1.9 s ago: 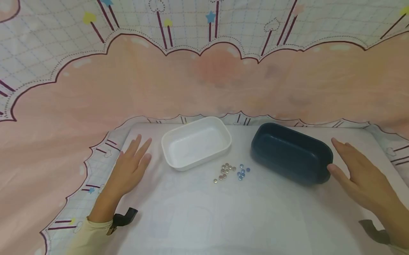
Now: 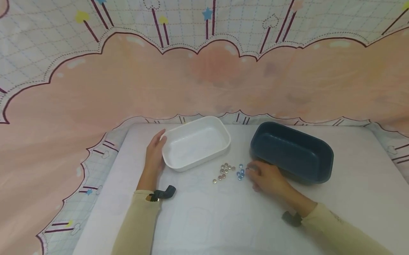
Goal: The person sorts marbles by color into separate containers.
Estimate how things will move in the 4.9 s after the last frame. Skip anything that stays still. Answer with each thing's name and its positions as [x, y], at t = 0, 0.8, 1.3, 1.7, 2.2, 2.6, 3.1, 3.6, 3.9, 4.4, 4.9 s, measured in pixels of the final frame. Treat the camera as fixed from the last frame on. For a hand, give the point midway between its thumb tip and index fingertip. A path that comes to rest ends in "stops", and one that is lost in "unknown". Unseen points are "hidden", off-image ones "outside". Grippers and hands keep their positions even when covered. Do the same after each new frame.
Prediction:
blue glass marble: [247, 169] [247, 170] [247, 170] [247, 170] [246, 168] [243, 163] [238, 153] [229, 146] [222, 140] [212, 132] [205, 126]
left hand: [161, 133] [160, 133] [160, 133] [160, 133] [161, 133] [162, 135] [166, 135] stops
right hand: [242, 168] [243, 171] [243, 170] [244, 171] [242, 169] [240, 164] [234, 155] [226, 147] [219, 141] [209, 132] [201, 126]

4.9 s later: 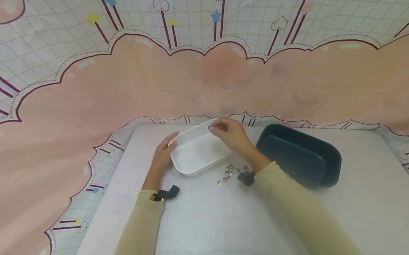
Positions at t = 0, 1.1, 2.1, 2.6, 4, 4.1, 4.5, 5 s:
blue glass marble: [210, 127] [204, 130] [205, 142] stops
right hand: [206, 128] [202, 130] [212, 132] [221, 139] [239, 164] [240, 165] [241, 167] [240, 168]

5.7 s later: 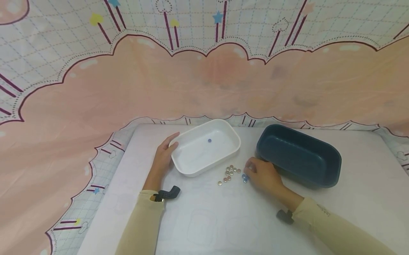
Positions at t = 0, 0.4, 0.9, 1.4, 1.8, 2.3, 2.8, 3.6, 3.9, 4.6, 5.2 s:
blue glass marble: [245, 169] [245, 168] [243, 168] [241, 166] [240, 162] [239, 159] [236, 156] [226, 147] [223, 145] [217, 136] [211, 128]
right hand: [242, 168] [242, 168] [241, 167] [237, 165] [237, 162] [236, 159] [232, 155] [223, 148] [220, 146] [214, 136] [208, 129]

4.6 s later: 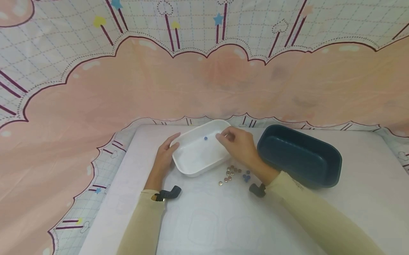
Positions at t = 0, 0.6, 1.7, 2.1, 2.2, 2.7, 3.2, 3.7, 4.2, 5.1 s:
blue glass marble: [217, 135] [212, 128] [212, 128] [190, 171] stops
right hand: [215, 136] [209, 130] [210, 129] [212, 128] [213, 129] [222, 132] [227, 138] [231, 146] [236, 155] [241, 168]

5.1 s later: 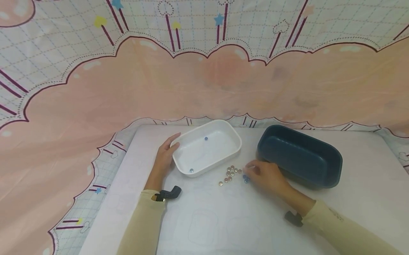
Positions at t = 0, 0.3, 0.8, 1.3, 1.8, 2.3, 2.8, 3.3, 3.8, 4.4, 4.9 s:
blue glass marble: [248, 173] [248, 173] [249, 171] [249, 171] [250, 173] [250, 173] [249, 172] [247, 169] [244, 162] [242, 152] [237, 144]
right hand: [241, 168] [243, 171] [244, 172] [245, 173] [246, 174] [246, 174] [245, 172] [244, 169] [241, 162] [237, 152] [233, 145]

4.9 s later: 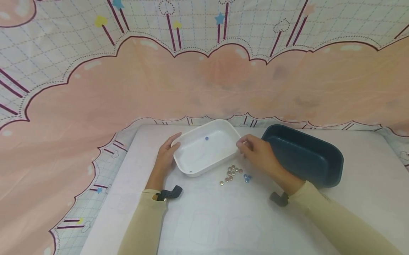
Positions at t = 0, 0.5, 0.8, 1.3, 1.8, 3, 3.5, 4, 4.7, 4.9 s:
blue glass marble: [238, 144] [234, 137] [231, 133] [225, 128] [221, 128] [220, 129] [210, 161] stops
right hand: [234, 144] [230, 137] [228, 133] [222, 128] [218, 128] [217, 129] [219, 130] [227, 134] [235, 149] [237, 154]

